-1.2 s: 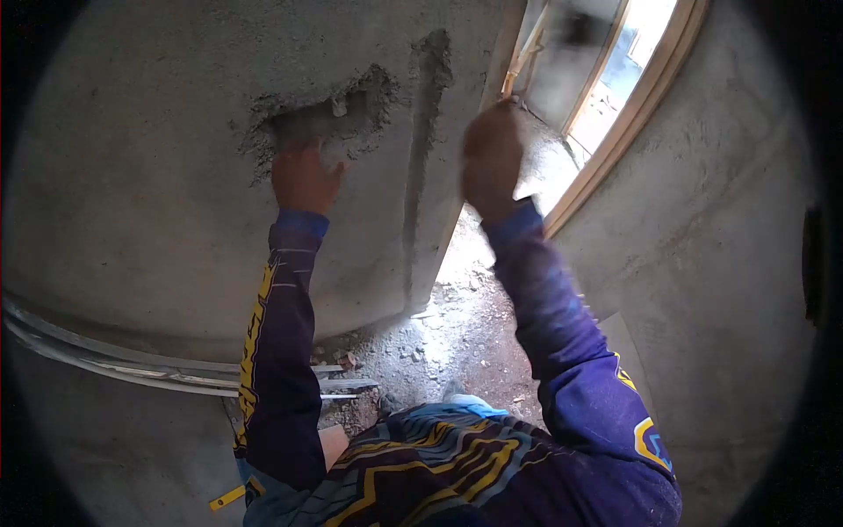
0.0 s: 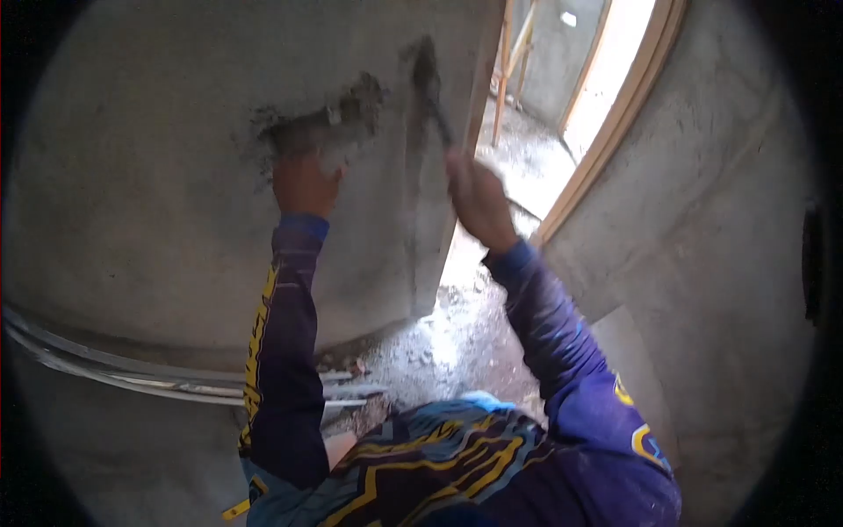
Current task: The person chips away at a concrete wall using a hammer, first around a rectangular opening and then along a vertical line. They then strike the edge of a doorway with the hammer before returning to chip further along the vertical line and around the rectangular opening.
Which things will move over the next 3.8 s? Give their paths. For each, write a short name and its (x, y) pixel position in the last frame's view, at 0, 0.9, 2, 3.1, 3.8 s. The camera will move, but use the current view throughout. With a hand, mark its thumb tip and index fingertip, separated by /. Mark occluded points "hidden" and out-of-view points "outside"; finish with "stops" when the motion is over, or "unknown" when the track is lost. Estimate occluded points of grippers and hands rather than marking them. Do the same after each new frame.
hammer with dark handle: (436, 113) (428, 166) (427, 207) (430, 290) hidden
left hand: (337, 168)/(313, 152) (339, 161)/(314, 143) (338, 170)/(314, 153) (341, 165)/(314, 146) (451, 283)/(445, 277)
right hand: (454, 151)/(456, 161) (435, 188)/(443, 187) (433, 218)/(435, 225) (435, 311)/(437, 314) (543, 426)/(541, 436)

